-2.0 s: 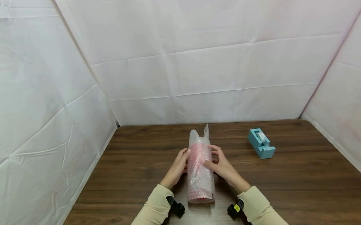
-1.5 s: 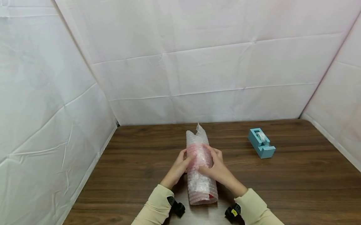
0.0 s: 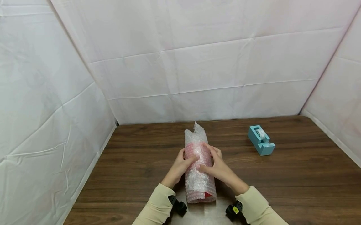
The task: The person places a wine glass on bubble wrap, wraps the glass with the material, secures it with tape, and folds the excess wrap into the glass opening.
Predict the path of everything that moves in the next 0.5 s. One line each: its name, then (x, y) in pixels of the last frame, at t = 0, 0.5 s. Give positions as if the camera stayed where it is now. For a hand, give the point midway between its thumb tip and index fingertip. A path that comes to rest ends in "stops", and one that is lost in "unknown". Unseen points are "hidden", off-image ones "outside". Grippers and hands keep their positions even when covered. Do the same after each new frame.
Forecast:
right hand: (201, 153) (212, 147)

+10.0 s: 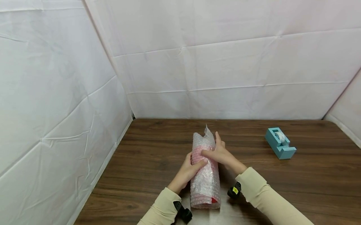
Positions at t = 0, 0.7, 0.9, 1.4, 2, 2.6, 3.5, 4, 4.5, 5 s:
red glass in bubble wrap: (205, 171) (205, 171) (205, 171) (211, 164) (214, 157) (215, 149) stops
right hand: (210, 140) (211, 143) (212, 142) (217, 137) (220, 132) (223, 135) (222, 141) (226, 143) (228, 149) (220, 151)

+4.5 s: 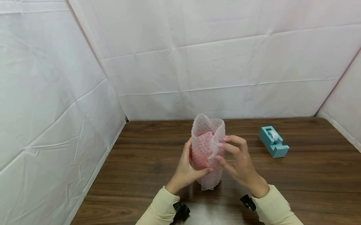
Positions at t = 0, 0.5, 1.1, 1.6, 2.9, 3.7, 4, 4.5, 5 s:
red glass in bubble wrap: (208, 153) (207, 154) (209, 159) (212, 159) (212, 160) (213, 160) (213, 164) (213, 167) (212, 170)
left hand: (205, 151) (205, 151) (209, 155) (209, 155) (207, 154) (204, 152) (203, 158) (211, 168) (204, 174)
right hand: (219, 150) (212, 153) (214, 161) (219, 150) (219, 144) (217, 148) (213, 151) (212, 155) (210, 157)

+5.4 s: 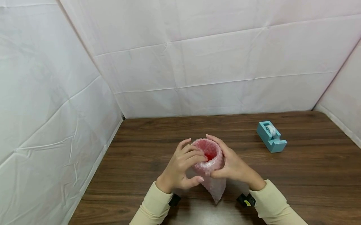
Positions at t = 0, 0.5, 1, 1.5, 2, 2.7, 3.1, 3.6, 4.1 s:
red glass in bubble wrap: (210, 166) (212, 162) (213, 158) (211, 155) (206, 148) (205, 145) (204, 144) (202, 137) (199, 133)
left hand: (206, 167) (206, 156) (208, 152) (207, 150) (202, 144) (201, 143) (200, 139) (198, 133) (195, 129)
right hand: (208, 152) (212, 147) (216, 140) (216, 139) (215, 136) (213, 139) (213, 136) (210, 129) (208, 125)

